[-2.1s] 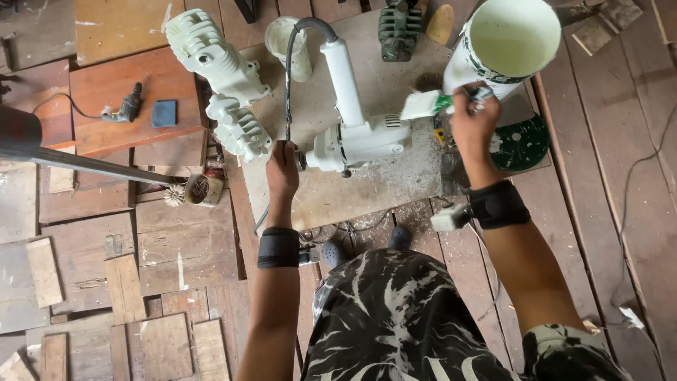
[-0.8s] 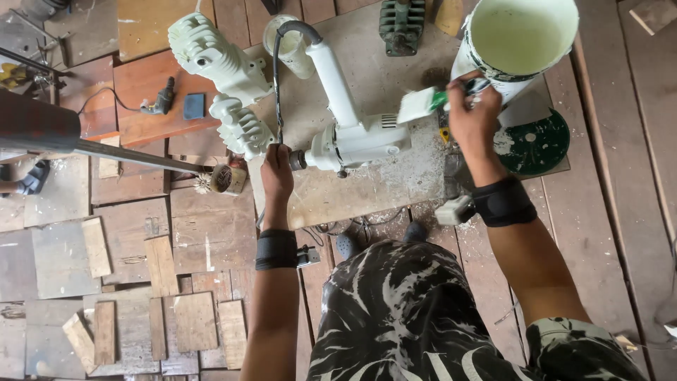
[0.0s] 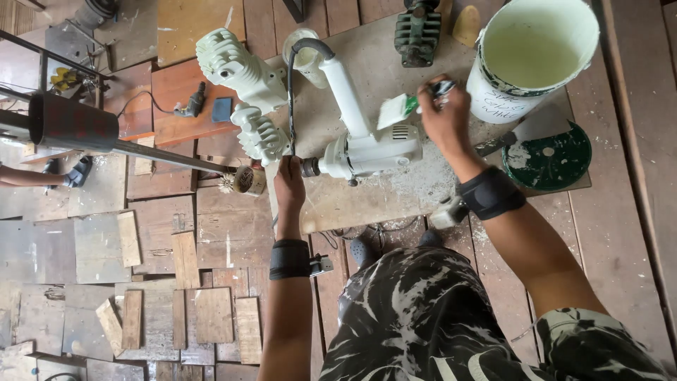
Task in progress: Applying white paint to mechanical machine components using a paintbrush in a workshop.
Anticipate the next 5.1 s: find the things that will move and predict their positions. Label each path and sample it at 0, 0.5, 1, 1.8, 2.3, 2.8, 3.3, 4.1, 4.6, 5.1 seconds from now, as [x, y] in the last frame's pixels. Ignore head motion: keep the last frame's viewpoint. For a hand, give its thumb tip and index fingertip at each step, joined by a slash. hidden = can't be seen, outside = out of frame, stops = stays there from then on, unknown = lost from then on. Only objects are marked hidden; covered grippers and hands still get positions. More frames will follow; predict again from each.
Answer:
green-handled paintbrush: [411, 104] [388, 104] [393, 102] [367, 123] [364, 132] [335, 150] [364, 130] [381, 122] outside [577, 15]
black power cord of the white drill: [291, 116] [291, 113] [293, 112] [302, 109] [303, 115] [312, 112] [310, 110] [309, 127] [304, 116] [299, 117]
left hand: [294, 157]/[300, 162] [295, 157]/[300, 160] [293, 155]/[299, 160] [298, 153]/[305, 157] [299, 156]/[305, 155] [309, 152]/[312, 155] [306, 157]/[310, 159] [304, 169]/[312, 170] [302, 158]/[307, 165] [305, 158]/[311, 166]
right hand: [421, 88]/[422, 93] [390, 95]/[397, 93] [393, 99]/[398, 97] [365, 118]/[369, 116] [365, 130]/[367, 124] [340, 159]/[337, 151] [377, 138]/[378, 131] [388, 136]/[391, 123] outside [585, 13]/[585, 1]

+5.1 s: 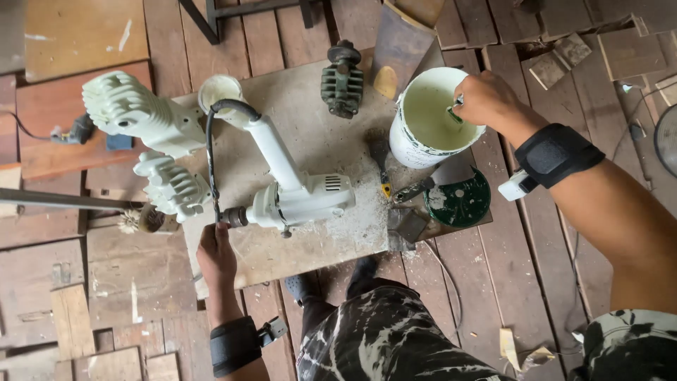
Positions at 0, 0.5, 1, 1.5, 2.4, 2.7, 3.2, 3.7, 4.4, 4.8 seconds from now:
green-handled paintbrush: [453, 109] [458, 115] [467, 123] [475, 122] [547, 113] [498, 119] [550, 128] [537, 137] [515, 126] [541, 130]
black power cord of the white drill: [212, 180] [214, 179] [217, 183] [226, 180] [224, 182] [219, 181] [218, 181] [217, 182] [218, 179] [220, 177]
right hand: [457, 109]/[457, 98] [464, 116]/[460, 106] [477, 109]/[465, 102] [472, 107]/[486, 98] [577, 87]/[590, 96] [520, 120]/[526, 111] [562, 143]/[567, 132] [553, 155]/[550, 146] [553, 111]/[546, 125] [587, 117]/[582, 131]

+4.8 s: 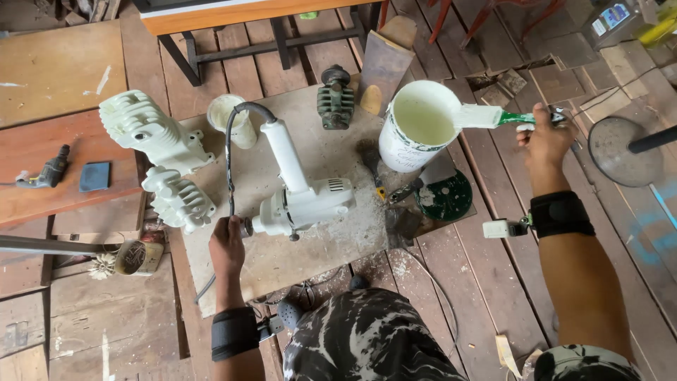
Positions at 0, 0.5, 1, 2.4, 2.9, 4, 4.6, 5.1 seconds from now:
green-handled paintbrush: [506, 117] [488, 115] [521, 112] [501, 120] [500, 113] [513, 113] [408, 133] [333, 161]
black power cord of the white drill: [230, 180] [231, 177] [230, 179] [228, 178] [228, 176] [237, 173] [245, 170] [252, 173]
left hand: [232, 218]/[238, 223] [234, 214]/[240, 219] [233, 218]/[239, 223] [236, 220]/[241, 225] [236, 220]/[241, 225] [238, 217]/[243, 222] [244, 211]/[248, 218] [244, 216]/[253, 221]
right hand: [538, 103]/[536, 114] [516, 113]/[516, 117] [559, 106]/[560, 114] [515, 122]/[519, 117] [523, 103]/[519, 112] [540, 106]/[532, 118] [436, 130]/[434, 131] [343, 165]/[345, 160]

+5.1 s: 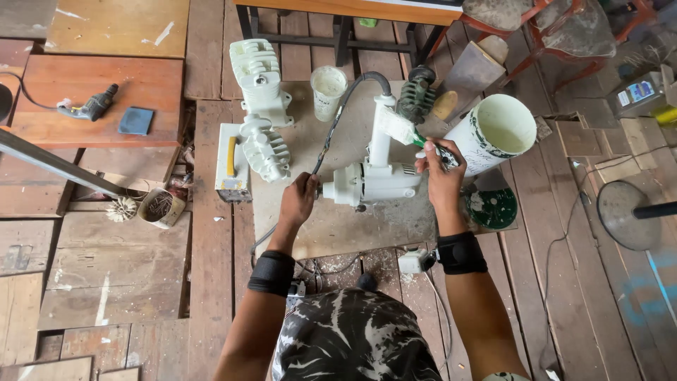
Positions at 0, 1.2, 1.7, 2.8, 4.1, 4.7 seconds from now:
green-handled paintbrush: [417, 140] [417, 137] [403, 152] [424, 150] [421, 141] [428, 131]
right hand: [428, 144]/[427, 142] [427, 141]/[426, 143] [412, 158]/[414, 156] [428, 155]/[429, 155] [420, 148]/[421, 147] [432, 136]/[435, 135]

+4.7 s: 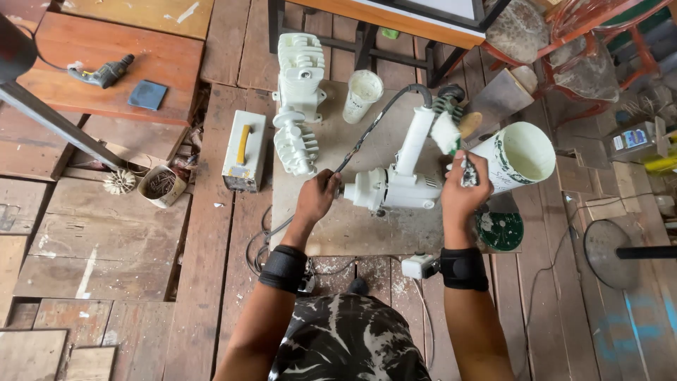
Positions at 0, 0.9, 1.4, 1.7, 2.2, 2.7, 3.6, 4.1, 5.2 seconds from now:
green-handled paintbrush: [456, 148] [452, 172] [466, 169] [467, 160] [463, 153] [471, 153] [459, 155] [446, 162] [455, 163]
black power cord of the white drill: [361, 139] [361, 138] [357, 136] [356, 133] [351, 136] [351, 137] [348, 142] stops
right hand: [460, 154]/[462, 153] [464, 179]/[461, 182] [490, 177]/[481, 173] [482, 170]/[479, 162] [468, 163]/[466, 154] [478, 162]/[478, 153] [467, 167]/[469, 158] [460, 171]/[461, 163] [460, 174]/[461, 167]

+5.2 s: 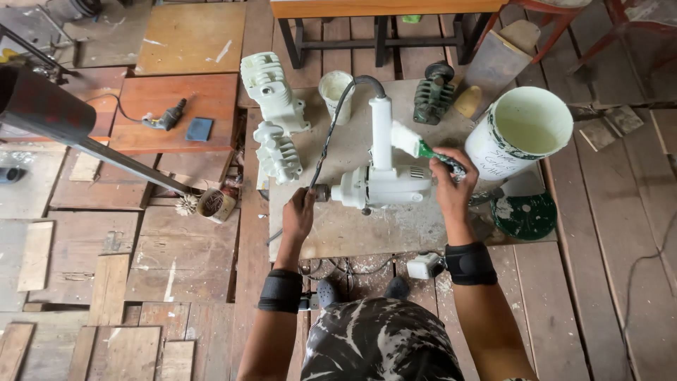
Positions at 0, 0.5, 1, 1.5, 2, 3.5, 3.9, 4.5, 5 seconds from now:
green-handled paintbrush: [424, 150] [407, 137] [414, 127] [423, 138] [413, 153] [413, 172] [403, 183] [410, 174] [408, 174]
black power cord of the white drill: [325, 148] [321, 147] [319, 144] [317, 146] [318, 147] [333, 136] stops
left hand: [311, 189]/[312, 195] [311, 190]/[313, 195] [311, 187]/[312, 193] [312, 186]/[309, 192] [316, 188]/[312, 191] [319, 179]/[315, 188] [319, 178]/[319, 183] stops
right hand: [430, 160]/[432, 153] [418, 145]/[419, 138] [423, 136]/[425, 132] [431, 146]/[433, 139] [420, 162]/[421, 155] [423, 178]/[424, 173] [414, 176]/[414, 178] [421, 172]/[423, 174] [418, 173]/[420, 175]

